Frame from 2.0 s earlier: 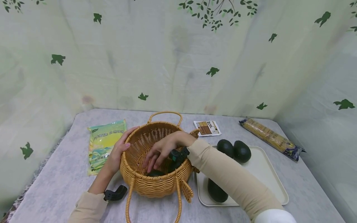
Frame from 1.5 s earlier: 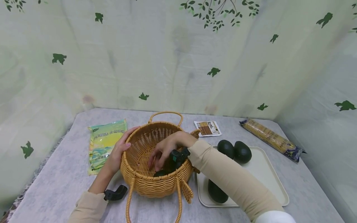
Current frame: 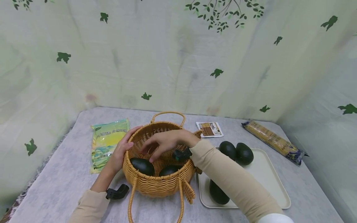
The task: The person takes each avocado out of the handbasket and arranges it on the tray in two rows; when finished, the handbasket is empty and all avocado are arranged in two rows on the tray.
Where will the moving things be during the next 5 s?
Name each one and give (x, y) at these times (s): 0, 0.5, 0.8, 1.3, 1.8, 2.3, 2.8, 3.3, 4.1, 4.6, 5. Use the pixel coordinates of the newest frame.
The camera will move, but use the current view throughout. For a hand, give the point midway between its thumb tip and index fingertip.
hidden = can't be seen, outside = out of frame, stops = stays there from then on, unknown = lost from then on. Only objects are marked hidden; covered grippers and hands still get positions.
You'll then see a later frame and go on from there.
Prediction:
dark green avocado: (142, 167) (144, 162) (152, 161) (152, 162) (152, 163) (152, 163) (153, 163) (154, 162) (143, 168) (151, 169) (152, 173)
right hand: (140, 157) (140, 155) (139, 155) (142, 155) (143, 159) (144, 158) (144, 160) (144, 158) (142, 150) (140, 153) (144, 162)

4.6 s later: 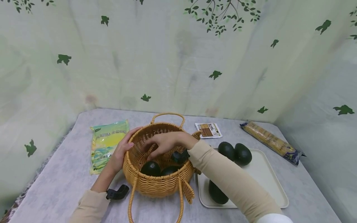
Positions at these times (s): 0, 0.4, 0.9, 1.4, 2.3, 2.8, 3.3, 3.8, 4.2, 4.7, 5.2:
dark green avocado: (151, 169) (152, 174) (152, 173) (151, 173) (148, 170) (148, 162) (150, 158) (154, 159) (154, 158) (154, 156) (151, 153)
right hand: (140, 154) (144, 162) (143, 171) (142, 173) (142, 166) (139, 157) (142, 156) (146, 157) (147, 154) (147, 154) (144, 151)

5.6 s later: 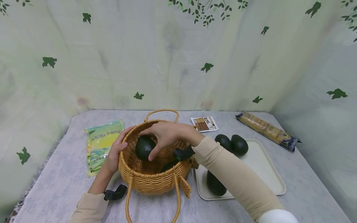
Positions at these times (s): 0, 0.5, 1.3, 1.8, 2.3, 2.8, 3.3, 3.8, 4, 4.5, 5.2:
dark green avocado: (146, 148) (148, 143) (162, 143) (180, 145) (197, 149) (210, 154) (225, 159) (233, 167) (234, 169) (233, 175) (233, 176)
right hand: (138, 146) (142, 141) (158, 142) (177, 144) (194, 147) (208, 152) (221, 158) (228, 164) (228, 167) (227, 173) (228, 172)

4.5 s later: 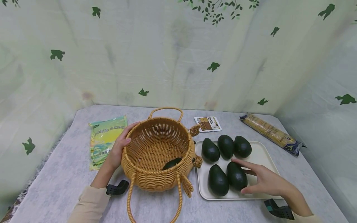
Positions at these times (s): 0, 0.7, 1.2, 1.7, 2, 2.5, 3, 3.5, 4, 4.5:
dark green avocado: (237, 176) (237, 176) (233, 184) stops
right hand: (230, 174) (231, 173) (233, 169) (228, 151) (219, 143) (203, 134) (185, 133) (170, 137) (158, 144) (153, 153)

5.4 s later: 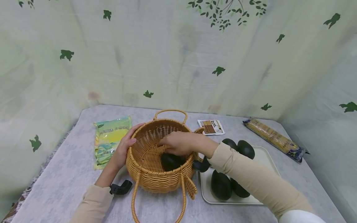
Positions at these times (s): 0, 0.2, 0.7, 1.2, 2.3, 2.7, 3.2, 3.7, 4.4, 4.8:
dark green avocado: (172, 162) (177, 161) (181, 161) (171, 160) (166, 160) (164, 160) (162, 161) (162, 161) (161, 159) (159, 155)
right hand: (156, 149) (155, 149) (158, 149) (155, 153) (156, 157) (155, 157) (153, 157) (152, 158) (151, 156) (149, 152)

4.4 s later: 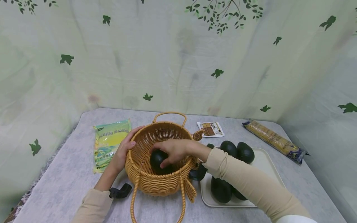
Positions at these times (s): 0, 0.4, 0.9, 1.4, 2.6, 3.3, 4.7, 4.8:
dark green avocado: (160, 162) (158, 158) (157, 153) (158, 154) (166, 148) (181, 149) (224, 156) (227, 158)
right hand: (151, 159) (148, 154) (148, 149) (149, 150) (158, 141) (174, 142) (219, 148) (222, 149)

